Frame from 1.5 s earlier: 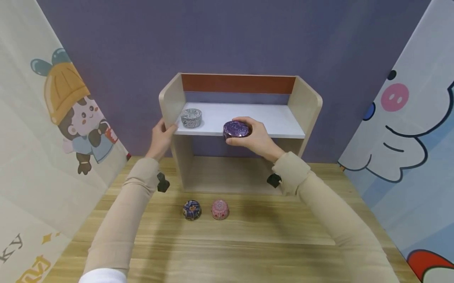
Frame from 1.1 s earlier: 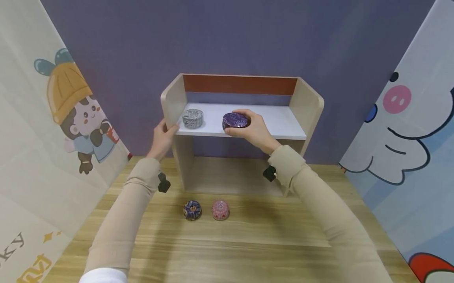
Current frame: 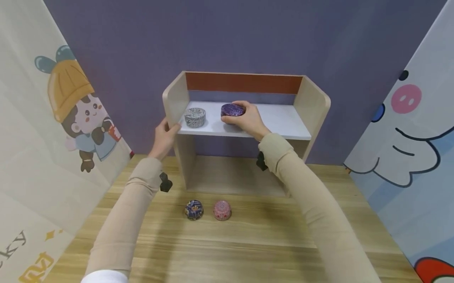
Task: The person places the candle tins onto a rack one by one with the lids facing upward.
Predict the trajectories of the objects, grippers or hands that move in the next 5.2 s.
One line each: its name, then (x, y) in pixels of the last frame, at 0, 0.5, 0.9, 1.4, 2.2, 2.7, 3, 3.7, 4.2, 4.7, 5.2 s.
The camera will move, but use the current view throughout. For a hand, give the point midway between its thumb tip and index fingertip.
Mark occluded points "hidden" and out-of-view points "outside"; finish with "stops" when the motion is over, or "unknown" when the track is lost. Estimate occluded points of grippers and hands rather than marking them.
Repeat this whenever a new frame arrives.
purple candle tin: (232, 111) (227, 113) (227, 114) (226, 115) (225, 116) stops

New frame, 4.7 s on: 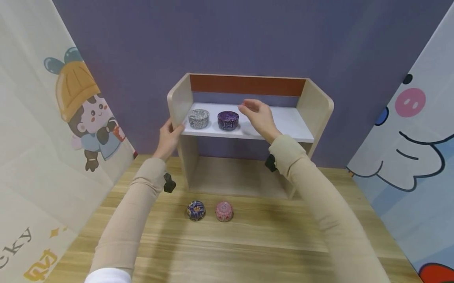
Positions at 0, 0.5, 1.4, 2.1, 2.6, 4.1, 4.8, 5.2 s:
right hand: (244, 102) (258, 110) (250, 155) (241, 174) (235, 186) (220, 216) stops

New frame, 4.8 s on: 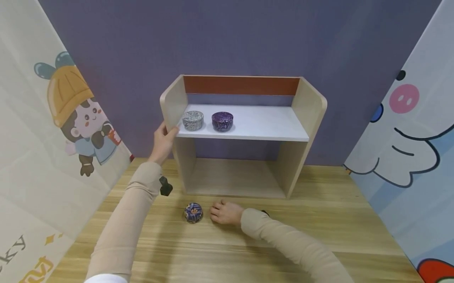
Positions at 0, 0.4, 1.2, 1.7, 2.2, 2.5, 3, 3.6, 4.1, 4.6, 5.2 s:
pink candle tin with hearts: hidden hidden hidden (225, 202) (228, 200) (230, 198) (234, 196) (237, 193) (237, 192) (240, 191) (241, 192)
right hand: (216, 217) (217, 217) (222, 205) (226, 199) (228, 200) (228, 199) (232, 197) (233, 195) stops

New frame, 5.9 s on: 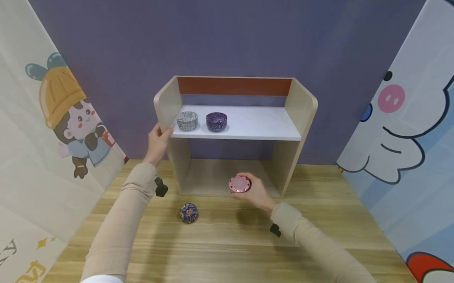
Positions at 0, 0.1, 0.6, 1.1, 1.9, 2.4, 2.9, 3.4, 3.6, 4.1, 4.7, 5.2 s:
pink candle tin with hearts: (240, 185) (240, 182) (246, 165) (251, 151) (255, 129) (253, 122) (250, 117) (248, 114) (248, 113) (248, 116) (245, 119) (246, 120)
right hand: (235, 187) (236, 183) (241, 166) (246, 150) (250, 127) (249, 120) (247, 115) (245, 112) (245, 111) (245, 113) (242, 117) (242, 118)

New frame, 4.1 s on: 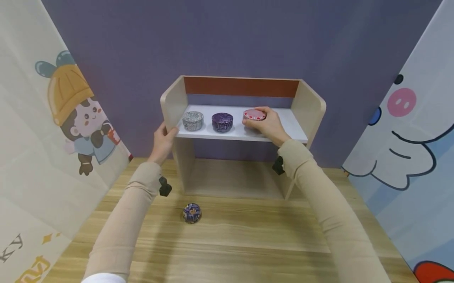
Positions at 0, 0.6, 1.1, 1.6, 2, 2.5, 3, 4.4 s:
right hand: (251, 114) (248, 118) (248, 119) (251, 119) (251, 119) (251, 119) (251, 119) (265, 99)

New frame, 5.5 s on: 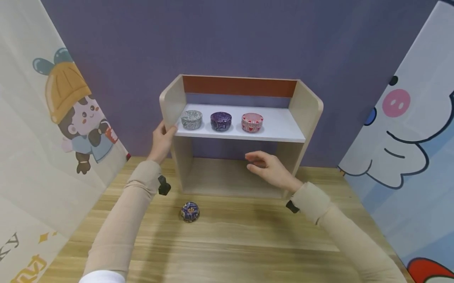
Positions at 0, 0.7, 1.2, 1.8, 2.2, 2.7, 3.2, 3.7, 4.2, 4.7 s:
right hand: (249, 162) (240, 186) (230, 193) (211, 202) (201, 207) (187, 218) (182, 222) (183, 220) (185, 219) (189, 212)

